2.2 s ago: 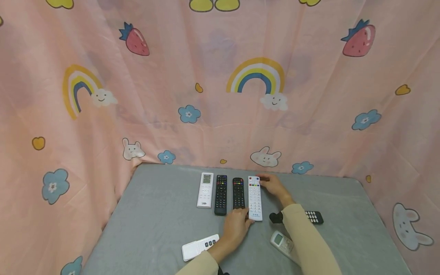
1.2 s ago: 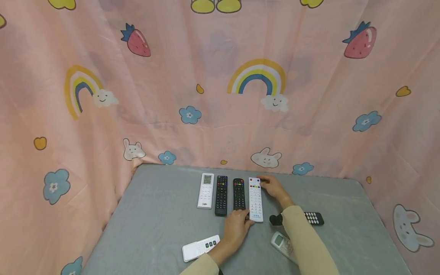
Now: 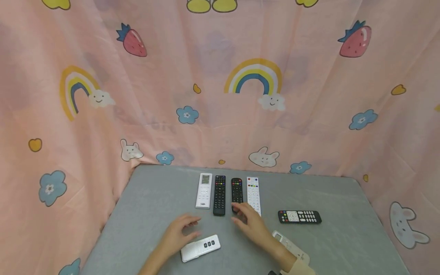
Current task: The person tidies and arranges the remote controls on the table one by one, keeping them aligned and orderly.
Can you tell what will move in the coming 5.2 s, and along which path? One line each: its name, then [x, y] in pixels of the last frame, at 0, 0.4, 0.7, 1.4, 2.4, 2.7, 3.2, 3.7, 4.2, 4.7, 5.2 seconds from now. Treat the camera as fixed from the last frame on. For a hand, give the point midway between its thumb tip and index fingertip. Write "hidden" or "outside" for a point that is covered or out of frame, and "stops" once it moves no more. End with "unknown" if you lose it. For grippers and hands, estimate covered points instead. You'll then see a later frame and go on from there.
small white remote with three dark buttons: [201, 247] [201, 247] [201, 247] [203, 246] [229, 223] [239, 217] [253, 209] [263, 201] [267, 197] [271, 196] [272, 196]
left hand: [207, 225] [200, 244] [198, 251] [200, 251] [224, 228] [234, 223] [249, 215] [259, 208] [266, 204] [272, 203] [275, 203]
right hand: [237, 210] [222, 237] [222, 240] [224, 238] [249, 215] [260, 209] [272, 198] [279, 189] [281, 185] stops

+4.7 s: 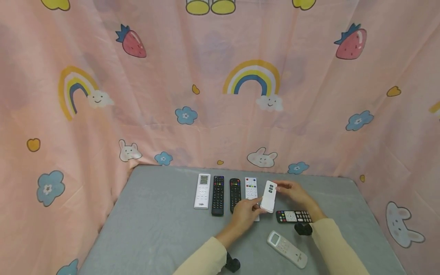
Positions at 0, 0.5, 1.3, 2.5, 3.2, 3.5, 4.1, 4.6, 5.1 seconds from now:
left hand: [270, 203] [273, 203] [273, 206] [273, 206] [273, 207] [273, 207] [272, 206] [284, 211] [285, 213]
right hand: [279, 184] [279, 182] [276, 184] [275, 185] [274, 185] [274, 185] [276, 184] [300, 187] [318, 208]

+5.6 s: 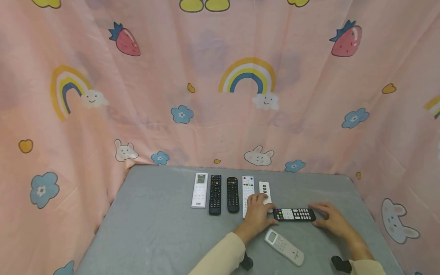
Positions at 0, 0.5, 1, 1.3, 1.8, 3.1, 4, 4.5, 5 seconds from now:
black remote with white buttons: [294, 215] [295, 214] [298, 208] [296, 204] [292, 202] [287, 199] [285, 197] stops
left hand: [283, 213] [283, 213] [285, 203] [281, 197] [278, 191] [283, 185] stops
right hand: [315, 213] [315, 214] [318, 211] [317, 210] [311, 212] [296, 210] [292, 209] stops

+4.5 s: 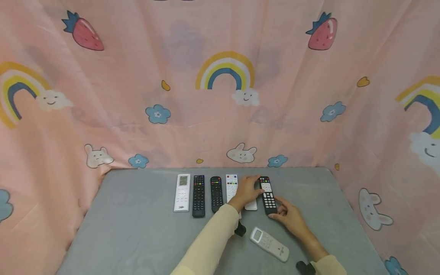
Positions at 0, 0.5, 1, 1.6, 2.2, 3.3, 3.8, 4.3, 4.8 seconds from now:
light gray remote with screen: [269, 244] [269, 244] [269, 244] [269, 244] [270, 243] [275, 231] [282, 213] [282, 206] [282, 198]
left hand: [268, 182] [267, 183] [267, 183] [270, 179] [267, 225] [268, 218] [279, 198] [280, 194] [283, 189]
right hand: [277, 204] [276, 205] [276, 205] [282, 205] [287, 240] [289, 242] [292, 226] [291, 215] [292, 205]

